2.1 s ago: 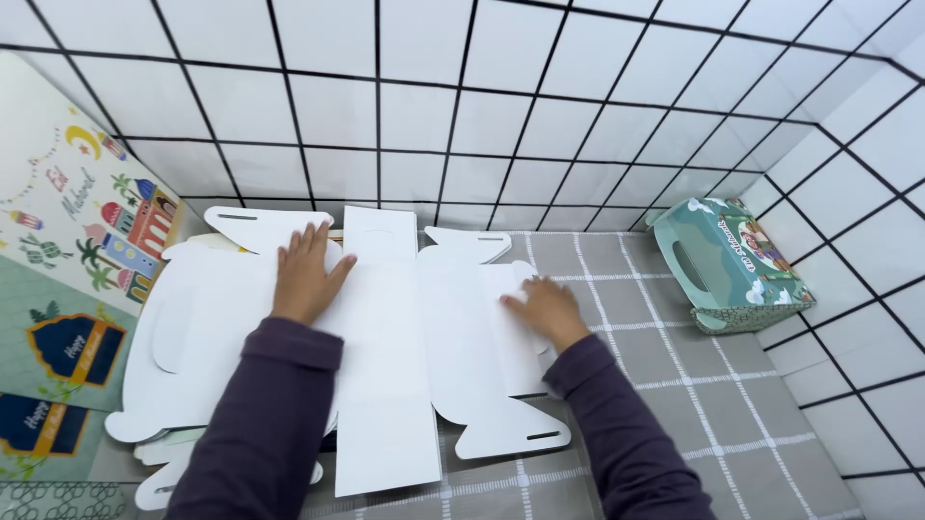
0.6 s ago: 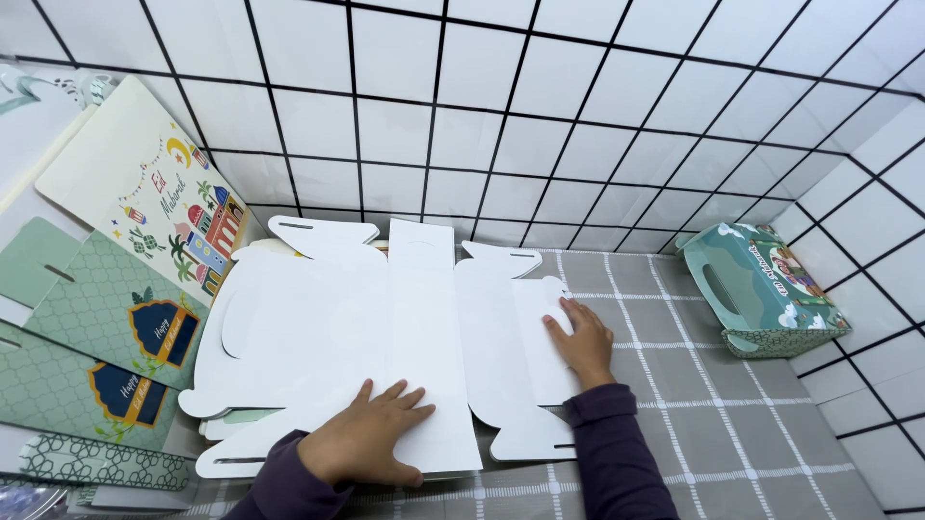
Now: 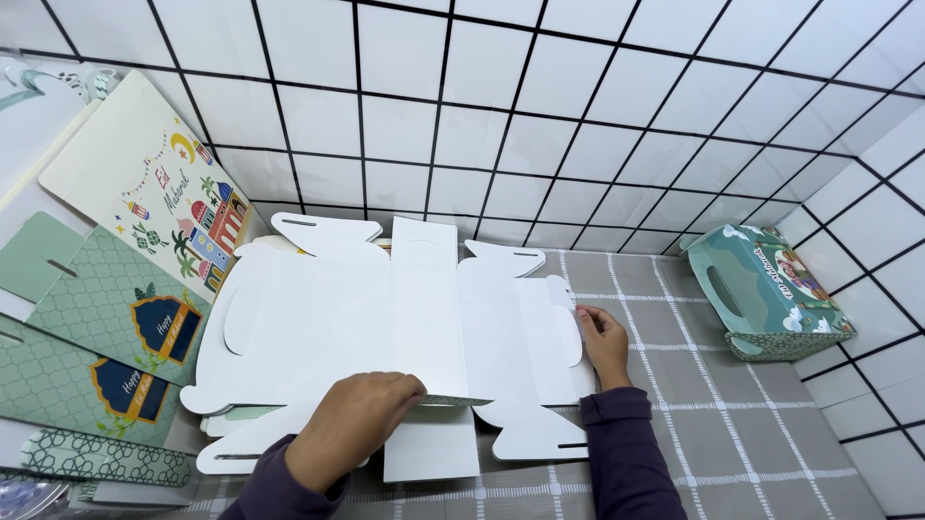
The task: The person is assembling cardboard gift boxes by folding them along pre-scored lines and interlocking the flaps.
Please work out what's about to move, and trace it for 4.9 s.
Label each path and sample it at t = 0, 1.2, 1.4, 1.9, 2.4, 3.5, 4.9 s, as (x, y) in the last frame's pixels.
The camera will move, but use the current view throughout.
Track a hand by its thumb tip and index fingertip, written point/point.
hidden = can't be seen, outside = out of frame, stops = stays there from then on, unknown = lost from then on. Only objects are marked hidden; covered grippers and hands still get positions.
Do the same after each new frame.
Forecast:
left hand: (416, 399)/(411, 401) (369, 472)/(379, 379) (371, 474)/(382, 377) (365, 474)/(385, 375) (371, 471)/(383, 374) (353, 452)/(379, 386) (303, 376)/(293, 360)
right hand: (582, 311)/(576, 310) (579, 314)/(575, 312) (580, 308)/(589, 297) (477, 319)/(492, 263) (430, 336)/(409, 319) (523, 289)/(529, 272) (491, 460)/(456, 393)

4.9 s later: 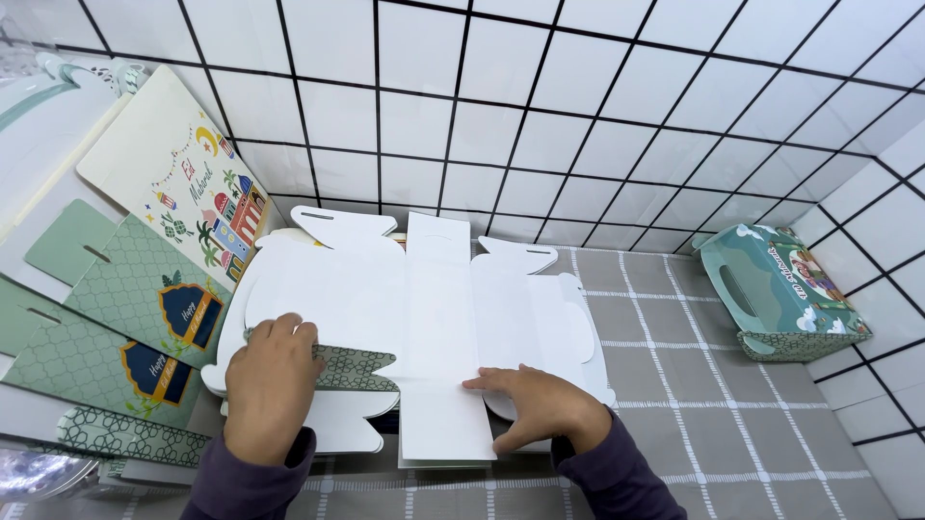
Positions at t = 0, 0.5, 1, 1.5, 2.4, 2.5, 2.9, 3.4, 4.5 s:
teal and white cardboard gift box: (434, 321) (435, 319) (440, 306) (438, 307) (433, 302) (433, 300) (431, 298) (431, 295) (437, 307)
left hand: (317, 365)/(308, 349) (357, 346)/(347, 337) (431, 369)/(426, 334) (425, 351)/(414, 356) (406, 337)/(396, 334) (404, 335)/(394, 334) (399, 333)/(392, 335) (392, 329)/(386, 326) (411, 429)/(411, 340)
right hand: (501, 450)/(466, 385) (496, 415)/(484, 405) (487, 359)/(486, 357) (482, 402)/(471, 342) (547, 341)/(573, 312) (549, 329)/(598, 271) (559, 343)/(604, 277) (557, 392)/(564, 361) (521, 344)/(586, 264)

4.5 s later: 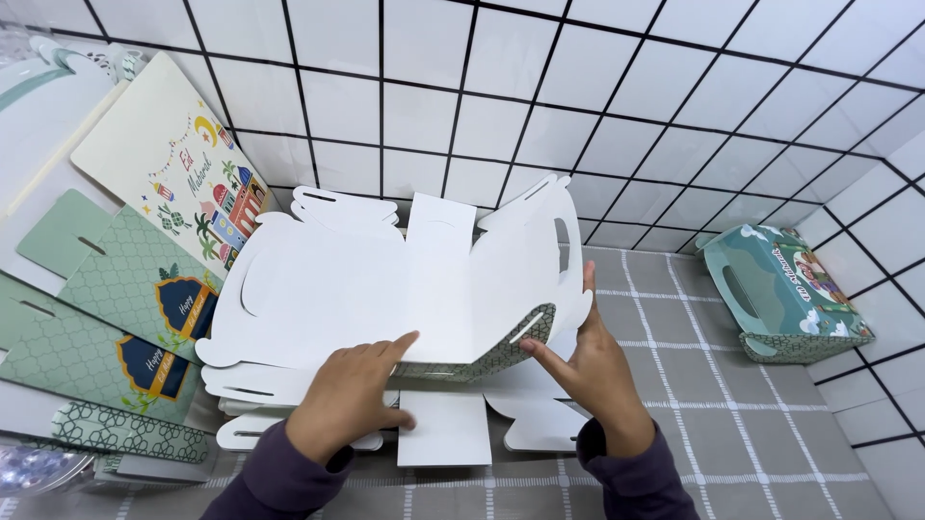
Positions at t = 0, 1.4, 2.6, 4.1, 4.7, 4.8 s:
teal and white cardboard gift box: (439, 303) (446, 286) (440, 278) (442, 284) (423, 263) (430, 258)
left hand: (411, 426)/(413, 336) (377, 326)/(374, 323) (396, 344)/(452, 322) (482, 463)/(502, 401) (447, 413)/(447, 373) (425, 382)/(410, 344)
right hand: (524, 343)/(592, 263) (541, 303)/(637, 276) (466, 357)/(511, 322) (447, 375)/(508, 324) (501, 331)/(536, 292) (519, 306)/(550, 267)

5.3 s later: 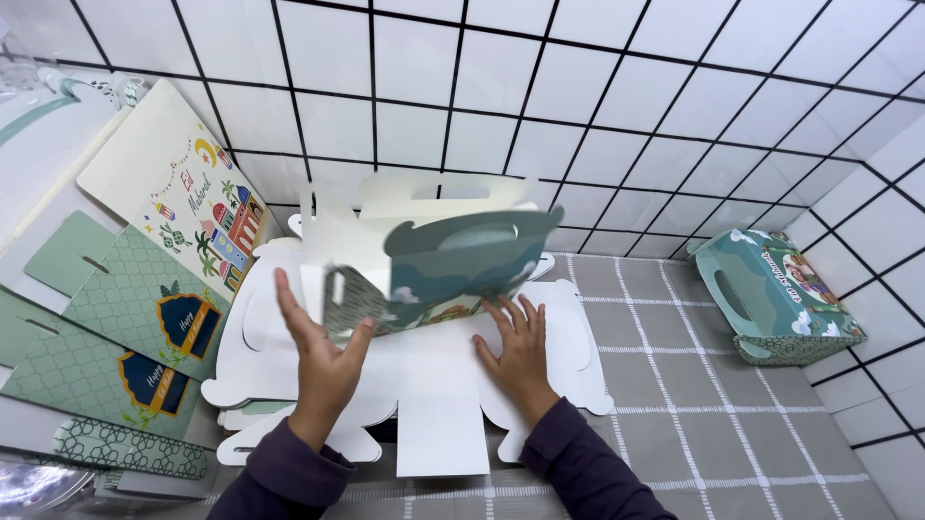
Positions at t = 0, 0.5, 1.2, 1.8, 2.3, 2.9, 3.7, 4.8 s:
teal and white cardboard gift box: (431, 264) (465, 290) (491, 294) (482, 289) (478, 289) (499, 268) (501, 264) (481, 262)
left hand: (368, 323)/(280, 272) (445, 379)/(457, 336) (451, 414)/(461, 342) (421, 353)/(419, 357) (417, 343)/(415, 327) (436, 395)/(453, 377) (442, 344)/(443, 244) (452, 275)/(415, 232)
right hand: (475, 335)/(484, 306) (460, 362)/(524, 299) (473, 380)/(540, 319) (476, 397)/(538, 320) (447, 388)/(501, 327) (490, 330)/(506, 304) (500, 322)/(530, 293) (485, 344)/(520, 306)

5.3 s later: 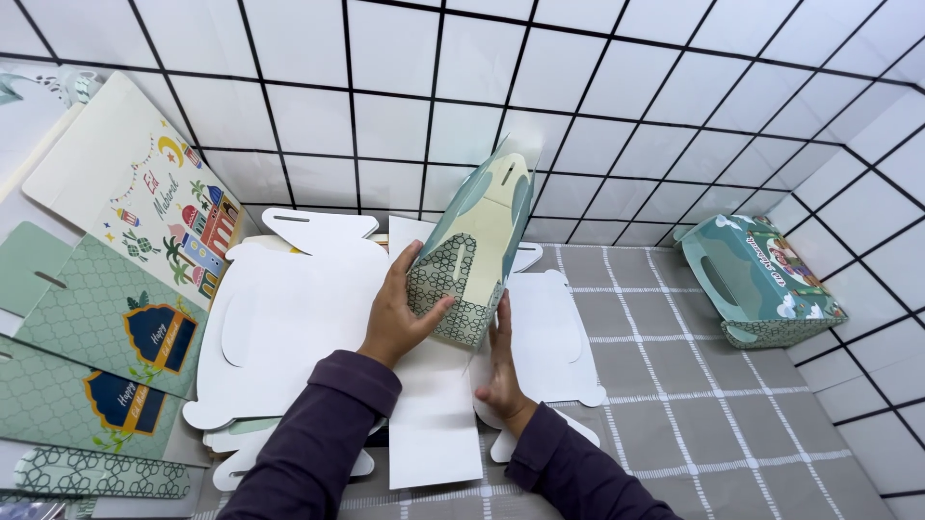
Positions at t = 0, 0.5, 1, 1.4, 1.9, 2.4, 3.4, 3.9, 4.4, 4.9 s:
teal and white cardboard gift box: (471, 253) (480, 267) (479, 270) (485, 264) (491, 266) (503, 265) (490, 255) (474, 270) (431, 270) (427, 241)
left hand: (451, 301)/(415, 244) (449, 307)/(419, 249) (450, 304)/(417, 254) (470, 330)/(439, 260) (459, 315)/(413, 249) (461, 319)/(414, 250) (471, 335)/(408, 250) (357, 269)/(327, 216) (321, 232)/(339, 187) (382, 145)/(375, 162)
right hand: (473, 400)/(506, 299) (454, 348)/(491, 310) (484, 327)/(511, 323) (465, 339)/(498, 321) (507, 318)/(541, 316) (532, 308)/(550, 288) (462, 356)/(476, 321) (543, 302)/(589, 264) (509, 299)/(529, 253) (510, 186)/(510, 188)

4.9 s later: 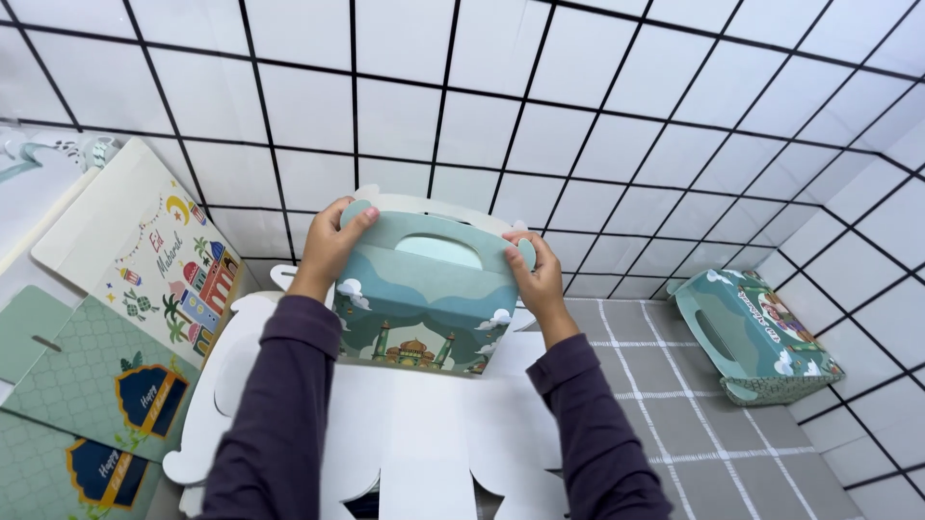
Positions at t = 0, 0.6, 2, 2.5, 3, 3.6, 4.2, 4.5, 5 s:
teal and white cardboard gift box: (426, 296) (436, 305) (434, 333) (432, 345) stops
left hand: (385, 204)/(377, 219) (356, 240)/(346, 248) (360, 263)/(403, 286) (418, 289)/(440, 306) (428, 289)/(431, 308) (426, 281)/(436, 298) (420, 292)/(427, 305) (422, 290)/(425, 307) (440, 288)/(432, 312)
right hand: (508, 243)/(507, 244) (523, 262)/(527, 275) (506, 258)/(518, 262) (520, 252)/(515, 263) (531, 252)/(522, 267) (547, 260)/(523, 262) (526, 277)/(535, 275) (516, 278)/(535, 275) (512, 275)/(536, 245)

